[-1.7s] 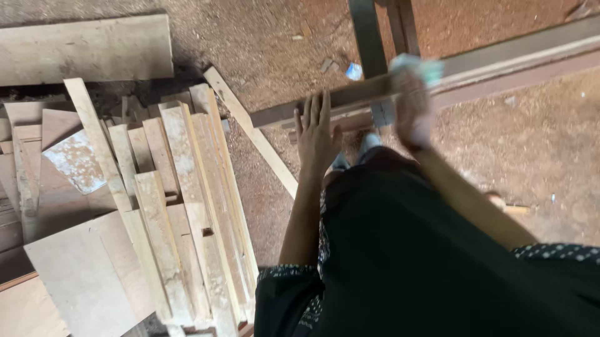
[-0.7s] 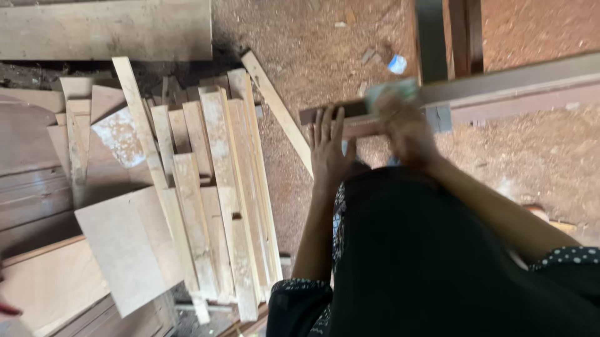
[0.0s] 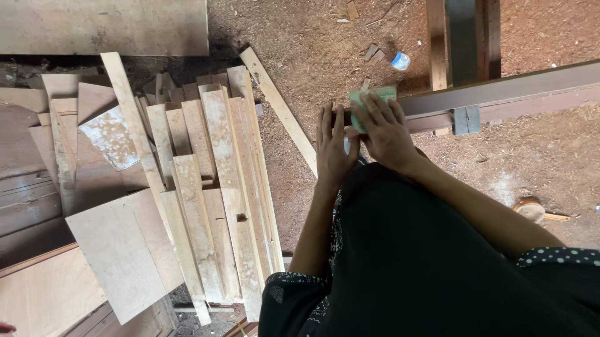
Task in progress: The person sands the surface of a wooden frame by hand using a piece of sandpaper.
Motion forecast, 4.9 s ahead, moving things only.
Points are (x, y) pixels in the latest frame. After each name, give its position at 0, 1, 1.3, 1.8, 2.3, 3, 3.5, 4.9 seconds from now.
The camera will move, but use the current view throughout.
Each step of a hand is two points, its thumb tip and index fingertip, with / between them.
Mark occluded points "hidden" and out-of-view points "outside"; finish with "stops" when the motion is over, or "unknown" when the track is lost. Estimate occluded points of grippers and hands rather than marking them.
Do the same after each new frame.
green sandpaper piece: (371, 105) (463, 97) (458, 114) (516, 108) outside (586, 115) outside outside
left hand: (355, 133)/(339, 106) (399, 150)/(386, 111) (430, 154)/(435, 112) (455, 153)/(447, 107) (501, 159)/(491, 109) (527, 165)/(541, 115) (551, 162)/(566, 112) outside
right hand: (358, 134)/(353, 107) (450, 119)/(450, 99) (456, 137)/(459, 112) (497, 132)/(511, 107) (568, 122)/(576, 100) (591, 137)/outside outside outside

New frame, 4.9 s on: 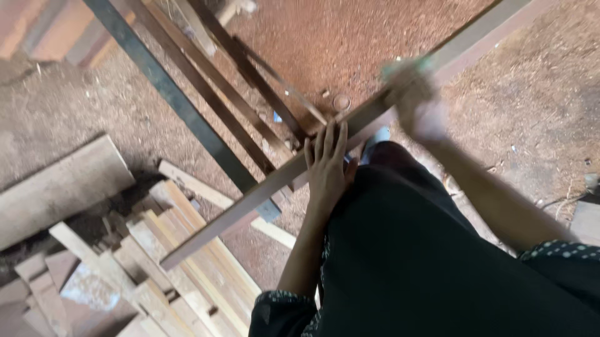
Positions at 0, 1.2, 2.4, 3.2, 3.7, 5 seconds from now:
green sandpaper piece: (406, 71) (361, 112) (372, 97) (390, 61) (378, 68) (403, 66)
left hand: (355, 154)/(340, 123) (342, 151)/(336, 126) (365, 143)/(340, 115) (363, 128)/(336, 104) (369, 122)/(341, 90) (399, 103)/(382, 67)
right hand: (396, 89)/(398, 73) (380, 124)/(370, 104) (383, 112)/(374, 96) (400, 79)/(391, 59) (396, 84)/(392, 63) (436, 70)/(427, 51)

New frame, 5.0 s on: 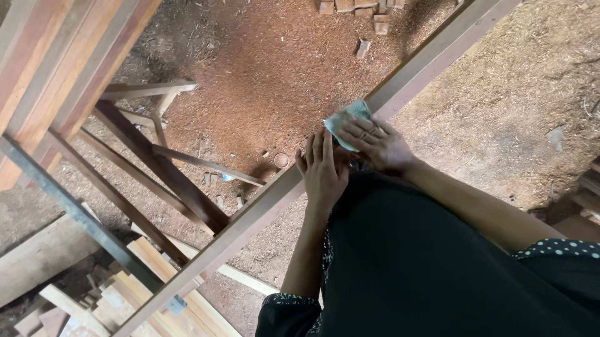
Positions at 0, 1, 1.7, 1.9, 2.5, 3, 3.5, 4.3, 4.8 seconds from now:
green sandpaper piece: (347, 123) (398, 64) (402, 65) (383, 83) (409, 56) (384, 83) (393, 71) (407, 64) (475, 7)
left hand: (346, 159)/(326, 128) (339, 149)/(328, 127) (351, 151)/(332, 125) (356, 150)/(331, 123) (343, 141)/(313, 122) (380, 129)/(346, 107) (376, 129)/(351, 105) (384, 131)/(360, 101) (397, 123)/(370, 94)
right hand: (376, 125)/(365, 110) (385, 99)/(382, 79) (389, 78)/(387, 76) (385, 101)/(379, 94) (395, 88)/(387, 66) (396, 107)/(385, 91) (390, 98)/(380, 77) (411, 87)/(397, 75) (446, 37)/(436, 17)

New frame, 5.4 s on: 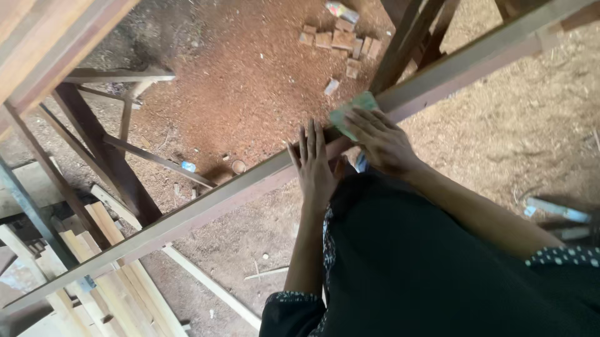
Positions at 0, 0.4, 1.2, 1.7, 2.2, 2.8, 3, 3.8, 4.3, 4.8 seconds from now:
green sandpaper piece: (353, 113) (386, 89) (376, 98) (400, 77) (434, 72) (436, 86) (434, 91) (425, 101) (486, 51) (460, 58)
left hand: (346, 152)/(316, 123) (347, 160)/(324, 123) (343, 161)/(320, 125) (344, 160)/(323, 122) (358, 151)/(330, 120) (379, 155)/(363, 122) (390, 154)/(375, 121) (399, 142)/(387, 106) (398, 144)/(385, 105) (399, 137)/(376, 104)
right hand: (360, 143)/(348, 121) (376, 117)/(376, 99) (381, 123)/(369, 100) (392, 107)/(398, 103) (410, 93)/(410, 80) (431, 104)/(427, 91) (430, 113)/(433, 93) (436, 110)/(430, 92) (468, 81)/(457, 74) (446, 86)/(441, 82)

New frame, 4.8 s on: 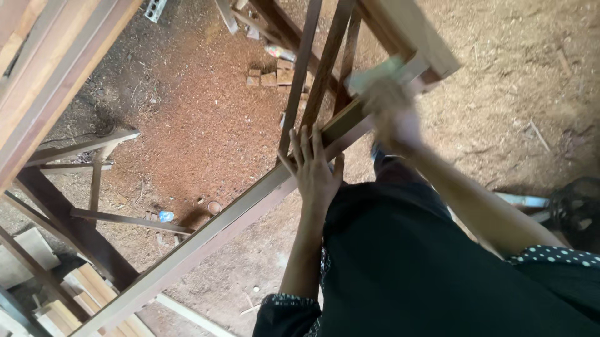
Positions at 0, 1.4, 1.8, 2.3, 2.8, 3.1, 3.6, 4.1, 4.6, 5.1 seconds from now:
green sandpaper piece: (376, 77) (371, 116) (398, 93) (336, 109) (322, 79) (309, 105) (326, 65) (286, 114) (260, 129) (280, 112)
left hand: (341, 154)/(313, 128) (358, 153)/(328, 124) (353, 159)/(321, 136) (309, 167)/(273, 157) (282, 164)/(244, 153) (275, 173)/(244, 155) (258, 170)/(224, 157) (248, 180)/(209, 169) (220, 200)/(185, 188) (208, 206)/(182, 187)
right hand: (370, 103)/(366, 100) (381, 135)/(370, 120) (382, 125)/(383, 104) (350, 124)/(338, 108) (327, 107)/(317, 91) (314, 115)/(308, 98) (319, 89)/(312, 71) (297, 130)/(285, 114) (277, 143)/(266, 127) (272, 132)/(273, 111)

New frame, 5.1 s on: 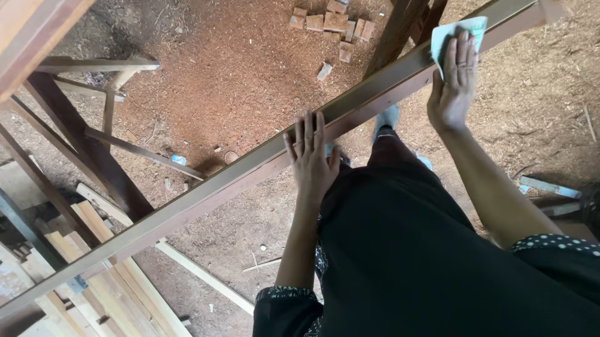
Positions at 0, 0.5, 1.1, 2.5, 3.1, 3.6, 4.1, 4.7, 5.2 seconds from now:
green sandpaper piece: (457, 41) (408, 67) (406, 76) (401, 56) (328, 98) (309, 99) (301, 114) (302, 121) (325, 106)
left hand: (337, 142)/(317, 114) (336, 141)/(312, 112) (343, 138)/(320, 113) (310, 157)/(282, 129) (283, 173)/(252, 139) (259, 179)/(231, 146) (273, 172)/(245, 141) (254, 180)/(220, 160) (256, 180)/(221, 161)
right hand: (437, 66)/(443, 40) (406, 87)/(406, 63) (410, 90)/(405, 72) (381, 85)/(378, 64) (329, 113)/(324, 95) (314, 117)/(313, 94) (305, 130)/(296, 118) (321, 127)/(317, 105) (323, 125)/(315, 107)

